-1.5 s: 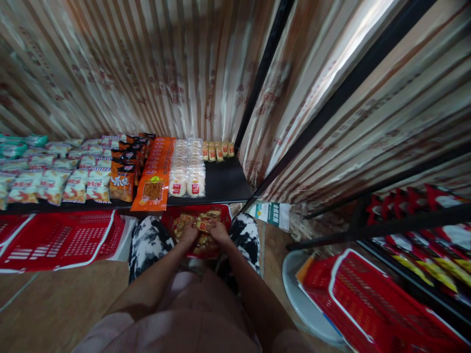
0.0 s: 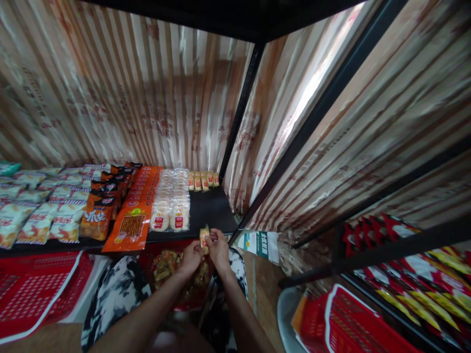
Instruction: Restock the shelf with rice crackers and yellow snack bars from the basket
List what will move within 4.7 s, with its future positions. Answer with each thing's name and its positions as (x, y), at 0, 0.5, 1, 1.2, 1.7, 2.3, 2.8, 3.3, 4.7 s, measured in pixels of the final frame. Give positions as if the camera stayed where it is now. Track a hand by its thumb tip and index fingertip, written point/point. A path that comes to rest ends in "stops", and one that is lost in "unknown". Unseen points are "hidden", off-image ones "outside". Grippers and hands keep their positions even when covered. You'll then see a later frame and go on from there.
yellow snack bar with red label: (205, 239) (208, 225) (211, 218) (212, 216) (213, 209) (215, 199) (216, 193) (216, 188) (211, 183)
left hand: (204, 249)/(205, 247) (205, 234)/(207, 230) (206, 221)/(209, 221) (208, 220)/(210, 219) (210, 213)/(211, 213) (212, 205)/(212, 203) (210, 201)/(210, 196) (212, 197)/(210, 190) (211, 198)/(210, 191)
right hand: (208, 236)/(209, 231) (212, 234)/(212, 224) (211, 227)/(213, 216) (211, 224)/(214, 214) (214, 215)/(216, 208) (214, 206)/(216, 201) (216, 199)/(219, 196) (216, 192)/(218, 189) (213, 189)/(211, 186)

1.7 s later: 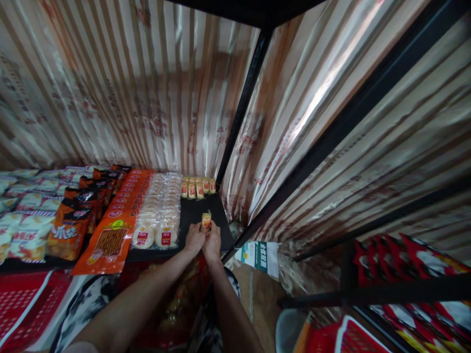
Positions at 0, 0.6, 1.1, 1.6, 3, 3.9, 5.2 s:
yellow snack bar with red label: (206, 222) (209, 210) (211, 203) (212, 196) (207, 190) stops
left hand: (203, 227)/(204, 226) (205, 217)/(206, 214) (204, 212)/(204, 205) (206, 207)/(205, 198) (205, 208)/(205, 199) (205, 207)/(205, 199) (198, 259)/(199, 246)
right hand: (207, 229)/(209, 220) (208, 218)/(211, 212) (210, 209)/(214, 205) (211, 201)/(214, 197) (208, 197)/(207, 193) (212, 199)/(208, 196) (200, 253)/(194, 246)

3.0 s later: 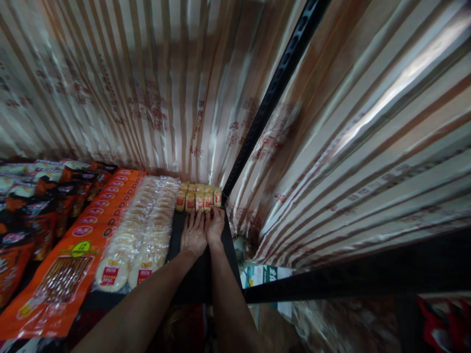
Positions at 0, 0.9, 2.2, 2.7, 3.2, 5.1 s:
left hand: (204, 228)/(205, 214) (204, 228)/(205, 216) (186, 316)/(189, 289) outside/(161, 337) outside unknown
right hand: (209, 213)/(208, 206) (215, 218)/(210, 212) (189, 309)/(183, 292) (155, 352)/(148, 345) unknown

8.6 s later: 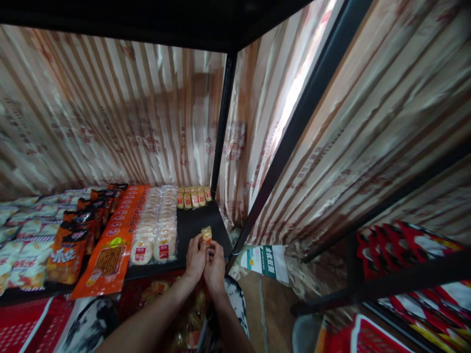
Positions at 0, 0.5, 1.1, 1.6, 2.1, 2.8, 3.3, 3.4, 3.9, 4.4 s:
yellow snack bar with red label: (207, 235) (209, 229) (212, 217) (212, 209) (210, 199) stops
left hand: (201, 243)/(202, 236) (204, 235)/(206, 230) (204, 224)/(205, 215) (206, 216)/(206, 206) (206, 216)/(206, 207) (206, 217)/(207, 207) (206, 217)/(207, 208) (206, 217)/(207, 208) (207, 218)/(209, 211) (206, 237)/(207, 227)
right hand: (209, 253)/(209, 241) (210, 237)/(211, 229) (210, 224)/(216, 216) (211, 215)/(216, 209) (211, 207)/(211, 205) (210, 204)/(209, 201) (210, 206)/(209, 200) (210, 207)/(208, 200) (211, 213)/(206, 209) (209, 228)/(203, 225)

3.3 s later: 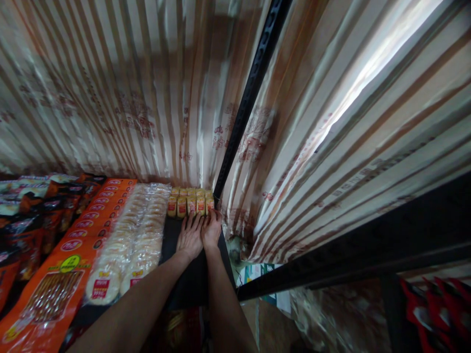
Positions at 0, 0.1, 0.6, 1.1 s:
left hand: (203, 232)/(205, 218) (203, 232)/(206, 219) (204, 235)/(208, 224) (200, 263)/(202, 247)
right hand: (210, 218)/(209, 209) (210, 219)/(208, 209) (210, 229)/(204, 222) (205, 254)/(198, 247)

